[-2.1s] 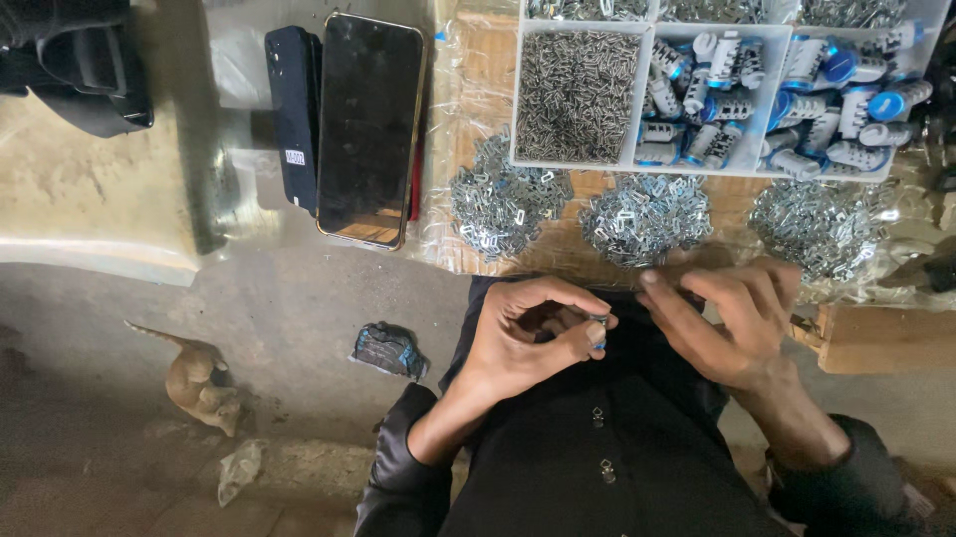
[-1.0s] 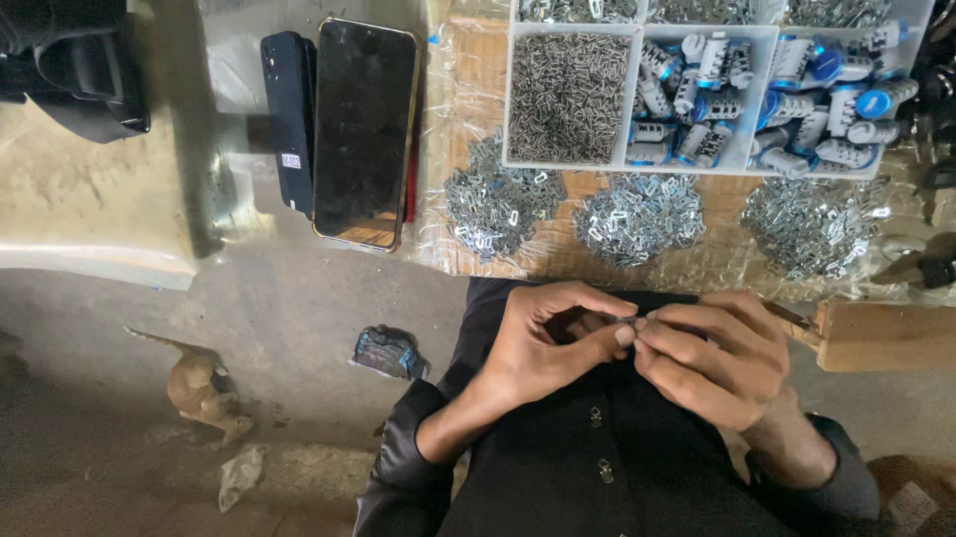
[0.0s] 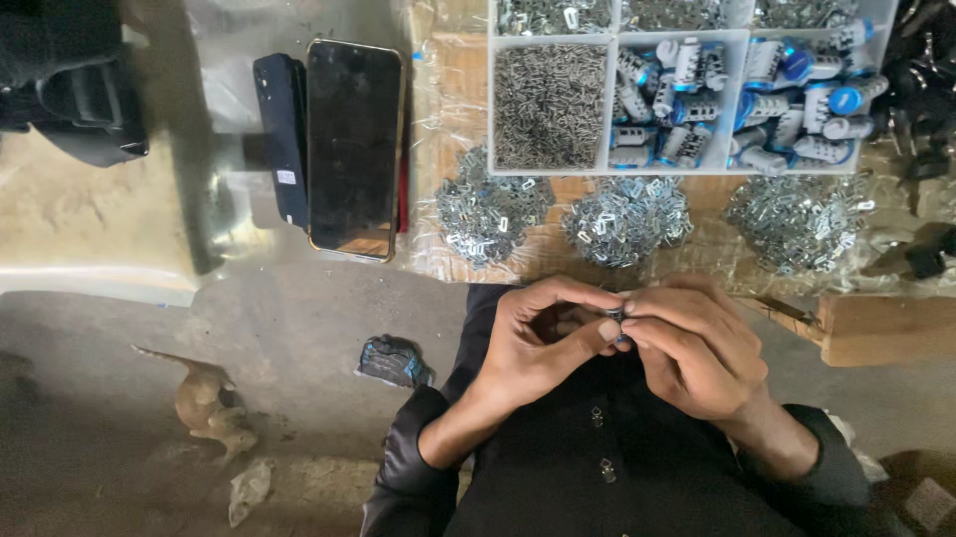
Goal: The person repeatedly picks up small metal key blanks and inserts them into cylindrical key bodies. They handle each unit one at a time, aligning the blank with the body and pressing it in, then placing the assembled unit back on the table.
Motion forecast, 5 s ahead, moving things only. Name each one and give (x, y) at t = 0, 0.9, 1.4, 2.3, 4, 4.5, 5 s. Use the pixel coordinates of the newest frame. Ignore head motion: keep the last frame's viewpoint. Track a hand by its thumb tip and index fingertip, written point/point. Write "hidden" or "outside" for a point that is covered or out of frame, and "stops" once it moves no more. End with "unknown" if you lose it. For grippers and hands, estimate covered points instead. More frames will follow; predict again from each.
grey lock cylinder with blue cap: (617, 325) (492, 300) (562, 317) (610, 371) (923, 23) hidden hidden
black-headed keys on a ring: (932, 255) hidden hidden (947, 248) outside hidden hidden
left hand: (608, 331)/(614, 301) (486, 302)/(476, 277) (554, 322)/(556, 295) (605, 392)/(595, 354) (629, 373)/(620, 307) (668, 243)/(670, 210) (682, 97)/(688, 87)
right hand: (623, 324)/(631, 319) (549, 304)/(549, 277) (577, 323)/(598, 322) (917, 287)/(938, 259) (872, 286)/(840, 221) outside (890, 176)/(917, 157)

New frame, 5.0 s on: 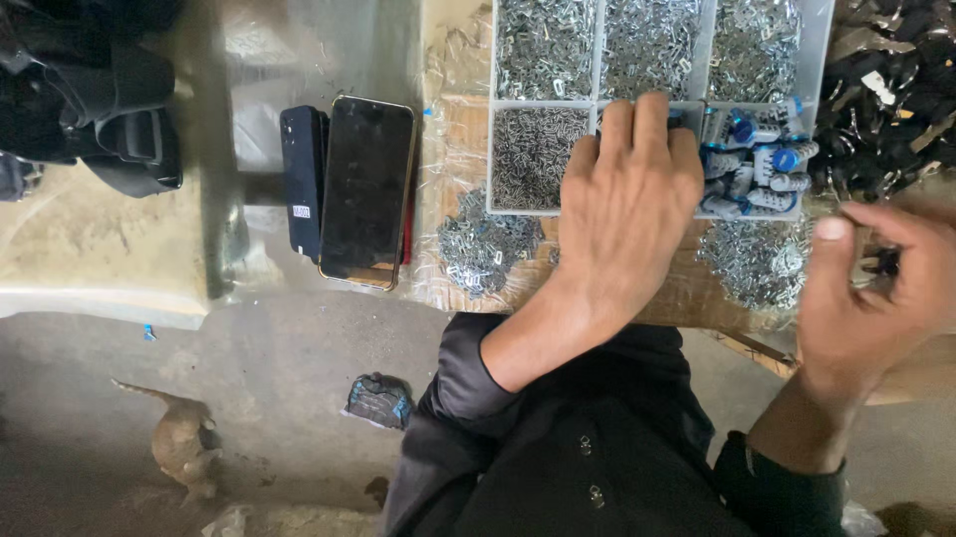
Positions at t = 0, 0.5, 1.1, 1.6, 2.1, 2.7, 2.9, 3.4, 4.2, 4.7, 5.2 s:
grey lock cylinder with blue cap: hidden (492, 169) (520, 165) (547, 175) (549, 187) (551, 189) (553, 188) (549, 188) (528, 197) (503, 178) (538, 181)
left hand: (648, 158)/(652, 151) (516, 180)/(494, 149) (508, 176)/(507, 137) (534, 186)/(536, 150) (538, 198)/(540, 162) (538, 195)/(541, 164) (538, 195)/(541, 162) (542, 196)/(539, 166) (519, 203)/(518, 174) (490, 187)/(484, 152) (528, 191)/(527, 158)
right hand: (828, 228)/(847, 213) (562, 170)/(580, 145) (568, 128)/(606, 137) (563, 164)/(580, 155) (567, 165)/(578, 170) (560, 177)/(575, 181) (578, 178)/(581, 184) (563, 182)/(579, 188) (545, 185)/(573, 169) (544, 133)/(575, 151) (556, 169)/(568, 174)

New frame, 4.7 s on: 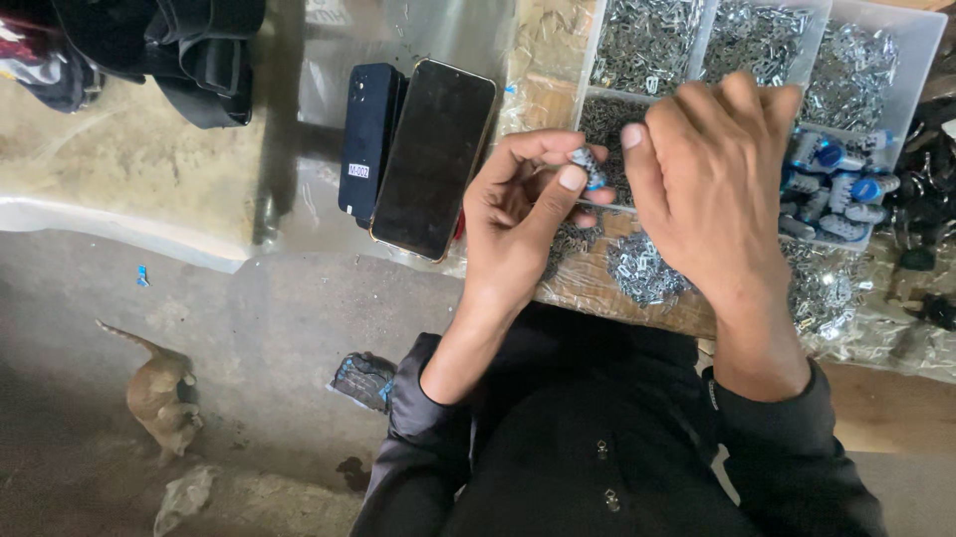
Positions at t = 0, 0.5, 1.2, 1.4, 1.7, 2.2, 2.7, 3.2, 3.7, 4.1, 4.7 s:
grey lock cylinder with blue cap: (589, 167) (626, 175) (632, 185) (629, 185) (622, 183) (588, 192) (600, 168) (600, 156) (694, 284) (699, 360) (659, 372)
left hand: (574, 174)/(574, 138) (615, 184)/(618, 151) (618, 195)/(625, 157) (618, 196)/(623, 166) (602, 190)/(610, 166) (587, 198)/(575, 175) (595, 172)/(584, 141) (612, 160)/(593, 147) (675, 284)/(683, 254) (683, 360)/(699, 337) (658, 381)/(667, 358)
right hand: (634, 129)/(659, 153) (652, 165)/(664, 171) (641, 178)/(659, 181) (634, 176)/(651, 180) (793, 223)/(795, 206) (866, 352)/(856, 343) (732, 352)/(749, 335) (738, 358)/(751, 364) (747, 369)/(760, 378) (713, 362)/(756, 382) (667, 378)/(687, 338)

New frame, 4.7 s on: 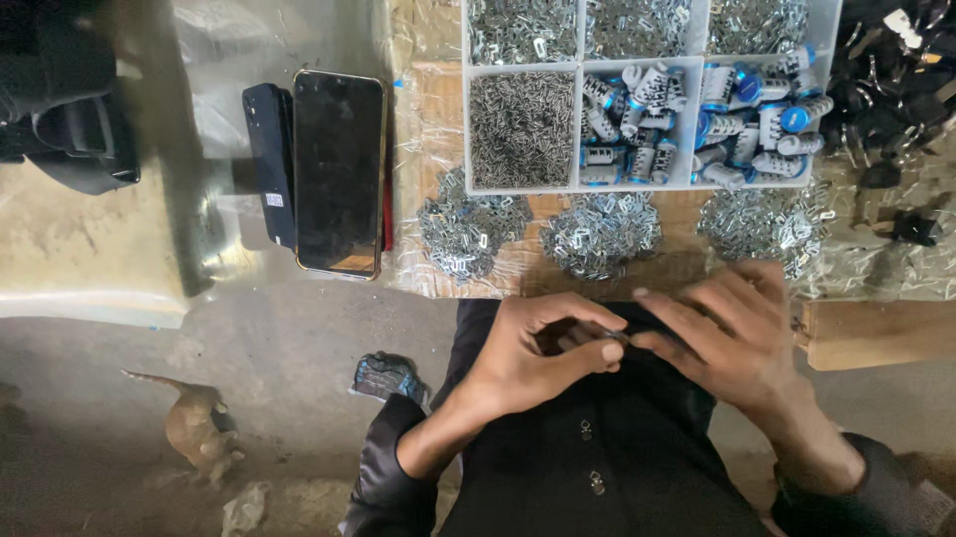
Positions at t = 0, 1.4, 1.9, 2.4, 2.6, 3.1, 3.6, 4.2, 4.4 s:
grey lock cylinder with blue cap: (614, 346) (586, 328) (601, 333) (579, 337) (578, 333) (586, 332) (598, 330) (599, 328) (579, 370)
left hand: (614, 356)/(621, 330) (584, 334)/(590, 307) (594, 336)/(601, 310) (579, 342)/(585, 318) (576, 337)/(581, 312) (583, 336)/(591, 312) (590, 330)/(598, 307) (593, 330)/(600, 307) (565, 363)/(569, 345)
right hand: (633, 345)/(644, 302) (623, 313)/(624, 304) (604, 338)/(615, 339) (611, 321)/(616, 293) (616, 308)/(615, 299) (643, 290)/(652, 274) (654, 286)/(661, 273) (606, 322)/(613, 313) (580, 357)/(598, 335)

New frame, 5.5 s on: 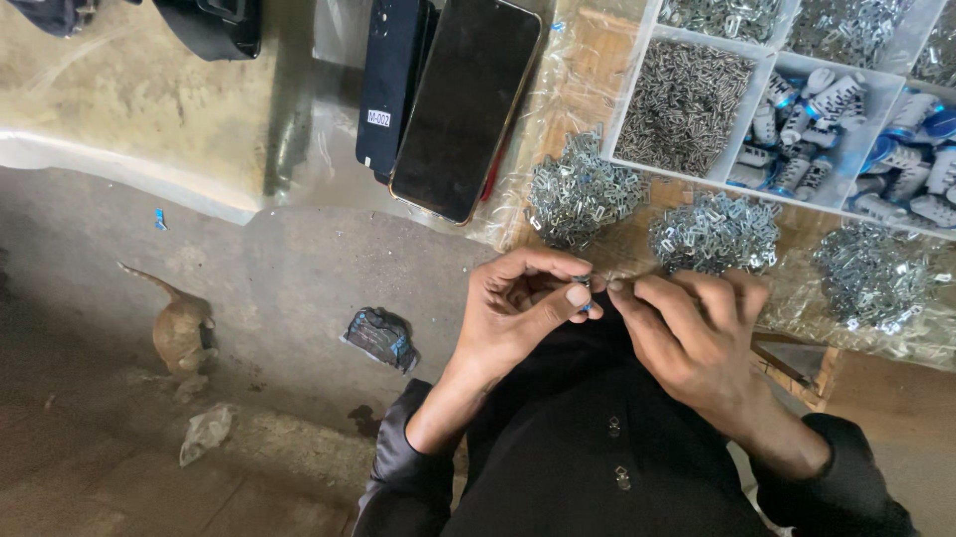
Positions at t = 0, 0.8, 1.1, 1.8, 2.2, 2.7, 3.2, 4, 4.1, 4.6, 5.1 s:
grey lock cylinder with blue cap: (583, 292) (612, 307) (585, 305) (616, 313) (664, 376) (669, 355) (698, 354) (756, 419) (871, 278) hidden hidden
black-headed keys on a ring: outside outside outside outside outside outside (830, 371) (894, 471) outside hidden hidden
left hand: (577, 294)/(582, 269) (608, 316)/(615, 290) (582, 305)/(587, 282) (609, 315)/(616, 289) (648, 376)/(664, 354) (665, 366)/(673, 336) (696, 374)/(704, 340) (670, 368)/(655, 323) (656, 349)/(633, 308) (728, 266)/(726, 234) (816, 129)/(879, 72)
right hand: (622, 309)/(620, 287) (619, 326)/(642, 330) (611, 325)/(626, 305) (643, 323)/(662, 319) (659, 390)/(696, 370) outside (783, 390)/(791, 339) (860, 446)/(787, 415) (922, 406)/(870, 370) outside outside

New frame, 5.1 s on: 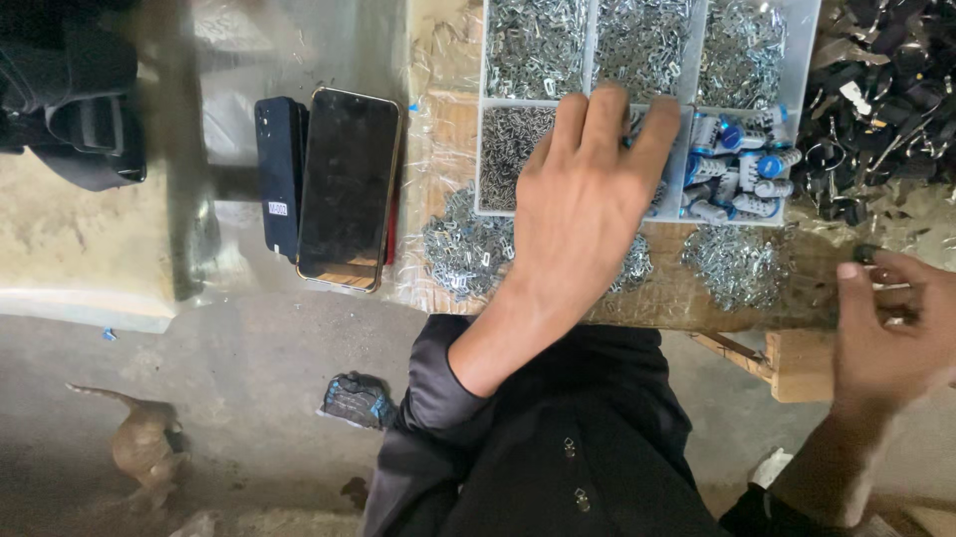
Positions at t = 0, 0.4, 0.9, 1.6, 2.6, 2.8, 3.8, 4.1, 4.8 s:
grey lock cylinder with blue cap: hidden hidden (447, 175) (516, 178) (543, 202) (540, 205) (515, 201) (502, 192) (518, 192)
black-headed keys on a ring: (881, 273) (830, 278) (844, 279) stops
left hand: (631, 159)/(657, 111) (646, 169)/(653, 140) (461, 177)/(448, 157) (505, 185)/(503, 153) (534, 212)/(533, 180) (532, 212)/(533, 179) (501, 207)/(502, 180) (492, 203)/(489, 173) (508, 205)/(506, 174)
right hand: (853, 272)/(883, 260) (768, 231)/(782, 216) (524, 209)/(570, 170) (559, 154)/(580, 156) (555, 187)/(571, 191) (554, 192)/(567, 199) (537, 168)/(552, 157) (553, 137)/(573, 148) (568, 162)/(579, 160)

